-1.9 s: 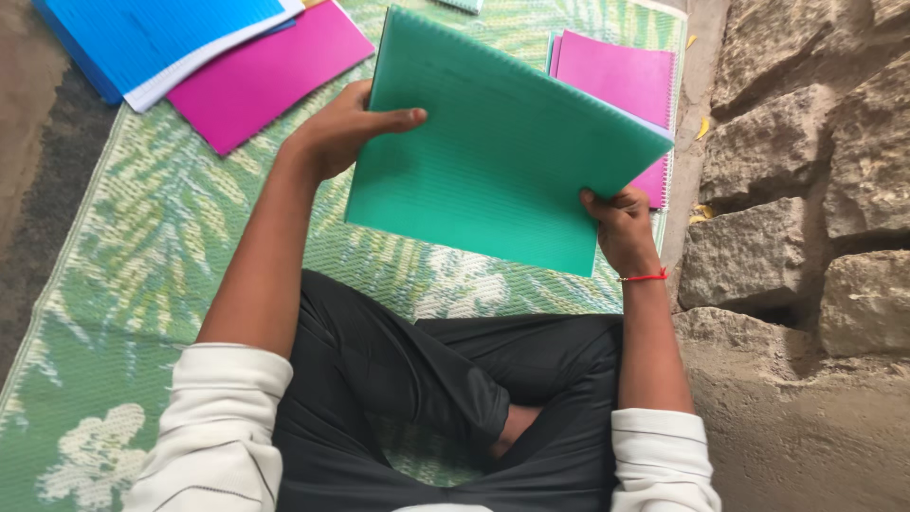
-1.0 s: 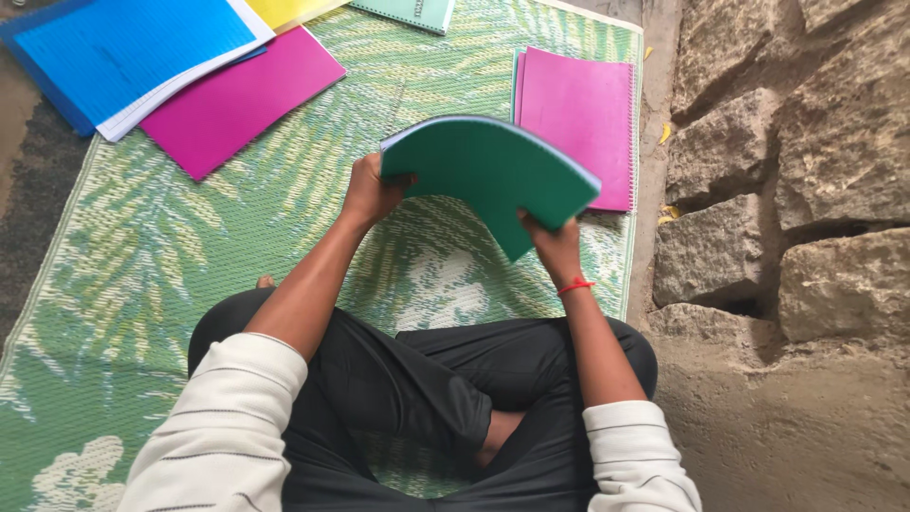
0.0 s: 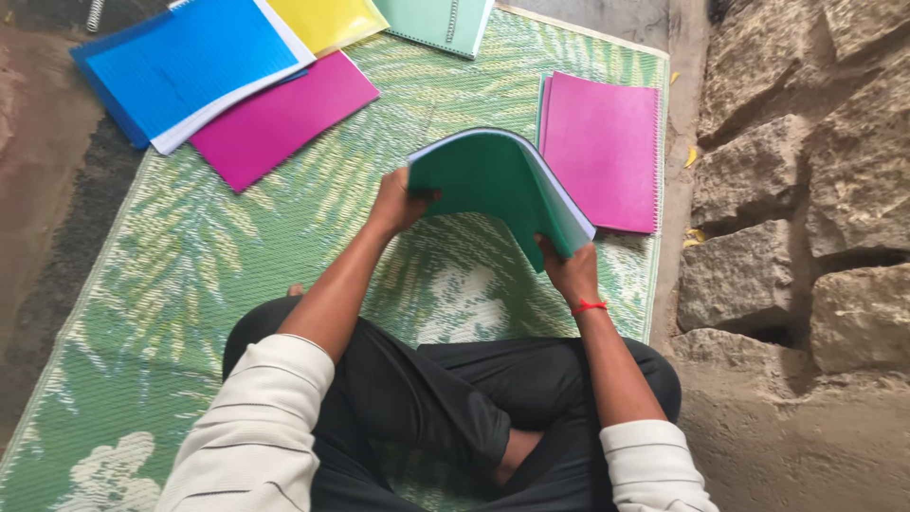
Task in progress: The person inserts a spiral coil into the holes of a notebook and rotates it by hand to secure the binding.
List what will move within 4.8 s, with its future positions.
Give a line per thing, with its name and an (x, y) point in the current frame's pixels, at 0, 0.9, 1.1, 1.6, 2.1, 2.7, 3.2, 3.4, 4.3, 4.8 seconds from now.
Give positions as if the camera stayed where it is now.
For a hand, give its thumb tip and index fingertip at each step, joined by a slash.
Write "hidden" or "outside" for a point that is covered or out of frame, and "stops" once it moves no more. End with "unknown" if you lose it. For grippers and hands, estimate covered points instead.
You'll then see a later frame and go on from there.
green notebook: (495, 178) (460, 262) (458, 276) (455, 284) (447, 278) stops
white spiral coil: (429, 117) (429, 117) (429, 117) (429, 117) (426, 108) (568, 191) (562, 237) (555, 211) (600, 164) (542, 195)
left hand: (437, 191)/(440, 180) (399, 263)/(388, 247) (388, 284)/(366, 273) (402, 202)/(382, 190) (388, 133)/(389, 125) (507, 193)/(509, 188) (505, 197)/(526, 184) (507, 204)/(516, 200) (501, 199)/(505, 191) (515, 228)/(509, 210)
right hand: (539, 236)/(544, 231) (516, 298)/(524, 273) (511, 311)/(522, 285) (512, 313)/(521, 284) (520, 291)/(545, 298) (540, 215)/(545, 200) (535, 212)/(529, 203) (529, 213)/(517, 210) (588, 180)/(587, 202) (535, 219)/(530, 232)

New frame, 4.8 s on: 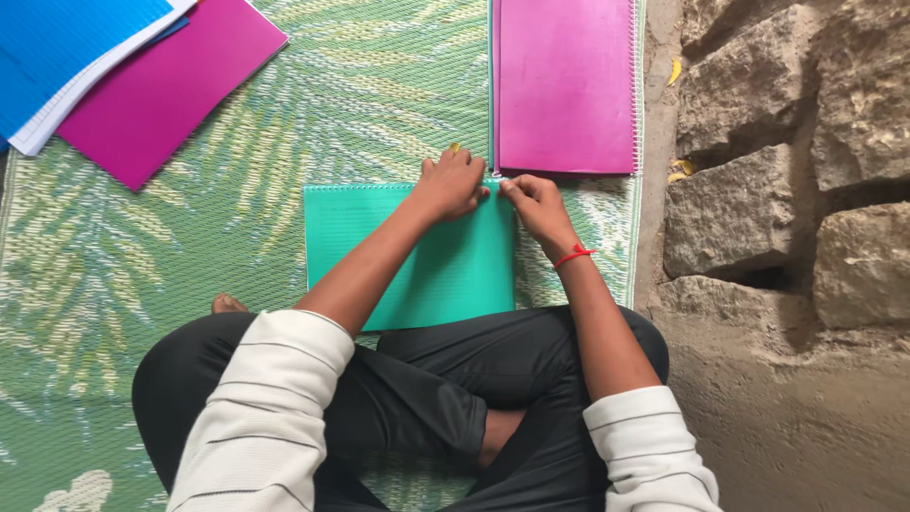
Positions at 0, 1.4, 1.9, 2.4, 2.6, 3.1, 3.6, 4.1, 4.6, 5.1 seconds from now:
green notebook: (415, 257) (407, 287) stops
white spiral coil: (499, 179) (467, 230) (464, 238) (510, 185) (504, 207) (521, 193) (503, 197) (497, 198) (498, 198) (491, 200)
left hand: (485, 193)/(476, 173) (467, 214)/(465, 200) (468, 207)/(468, 194) (479, 207)/(467, 201) (476, 204)/(470, 197) (478, 205)/(466, 200) (477, 204)/(461, 205) (480, 204)/(462, 205) (479, 204)/(463, 204) (479, 207)/(480, 200)
right hand: (505, 181)/(502, 195) (474, 235)/(474, 244) (477, 241)/(479, 249) (512, 191)/(508, 187) (500, 208)/(499, 197) (509, 197)/(506, 188) (501, 200)/(502, 188) (504, 200)/(500, 192) stops

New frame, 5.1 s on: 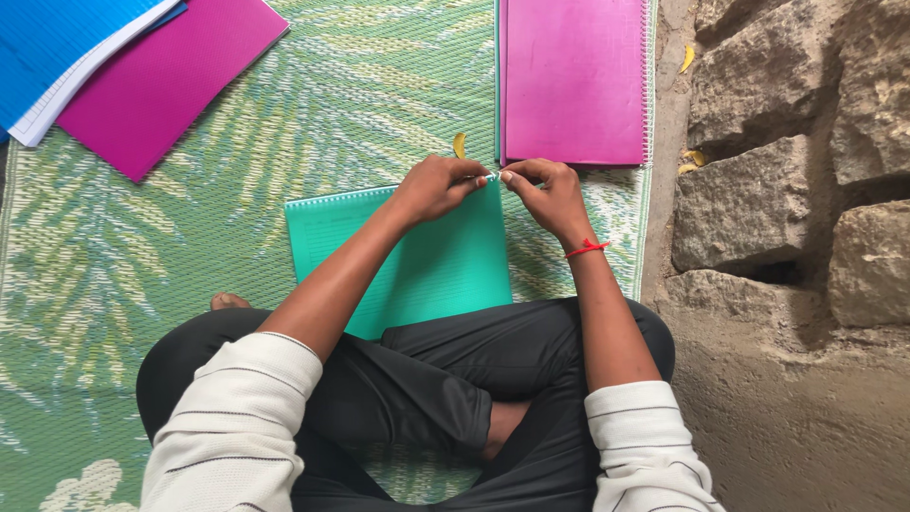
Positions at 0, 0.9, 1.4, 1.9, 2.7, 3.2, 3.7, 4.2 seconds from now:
left hand: (485, 183)/(486, 175) (481, 177)/(482, 175) (481, 177)/(482, 177) (481, 179)/(482, 179) (481, 178)/(483, 174) (489, 181)/(480, 179) (490, 180)/(482, 172) (484, 162)/(462, 179)
right hand: (507, 175)/(506, 171) (507, 174)/(504, 175) (501, 172)/(505, 197) (499, 173)/(503, 200) (499, 166)/(504, 187) (497, 165)/(499, 173) (497, 175)/(495, 167) (508, 169)/(508, 188)

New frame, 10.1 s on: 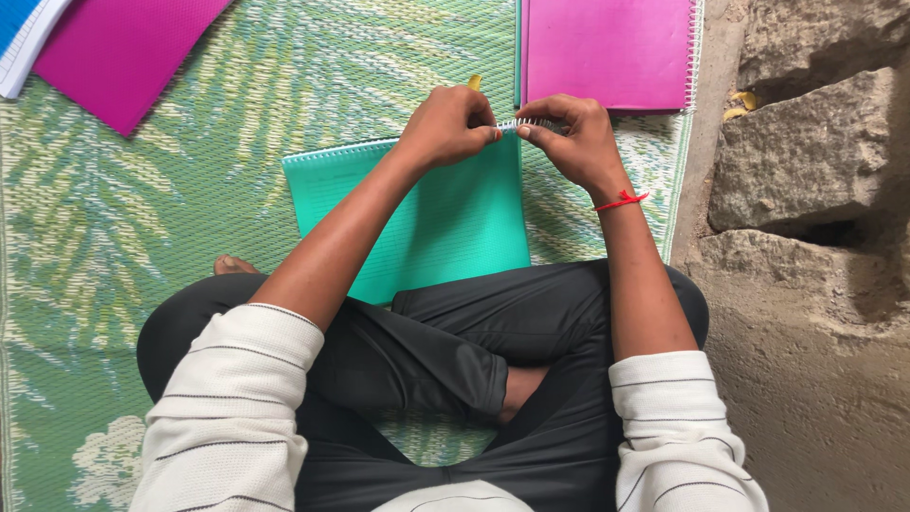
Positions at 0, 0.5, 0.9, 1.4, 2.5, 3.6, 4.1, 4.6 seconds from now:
right hand: (520, 131)/(521, 116) (527, 126)/(526, 110) (533, 106)/(530, 126) (529, 112)/(526, 126) (523, 136)/(529, 119) (529, 119)/(529, 119) (535, 124)/(533, 117) (532, 129)/(532, 114)

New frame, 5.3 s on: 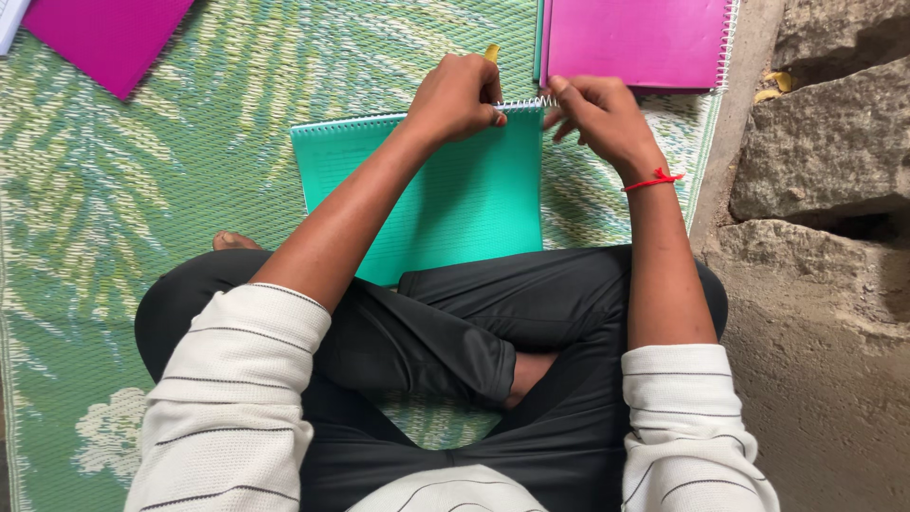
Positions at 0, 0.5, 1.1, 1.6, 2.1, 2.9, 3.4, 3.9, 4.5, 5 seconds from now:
white spiral coil: (535, 102) (539, 99) (535, 103) (532, 101) (532, 106) (512, 112) stops
right hand: (553, 91)/(545, 99) (556, 81)/(546, 89) (545, 101)/(548, 91) (543, 93)/(540, 100) (537, 101)/(540, 91) (518, 117)/(519, 112) (525, 112)/(534, 113) (522, 114)/(524, 112) stops

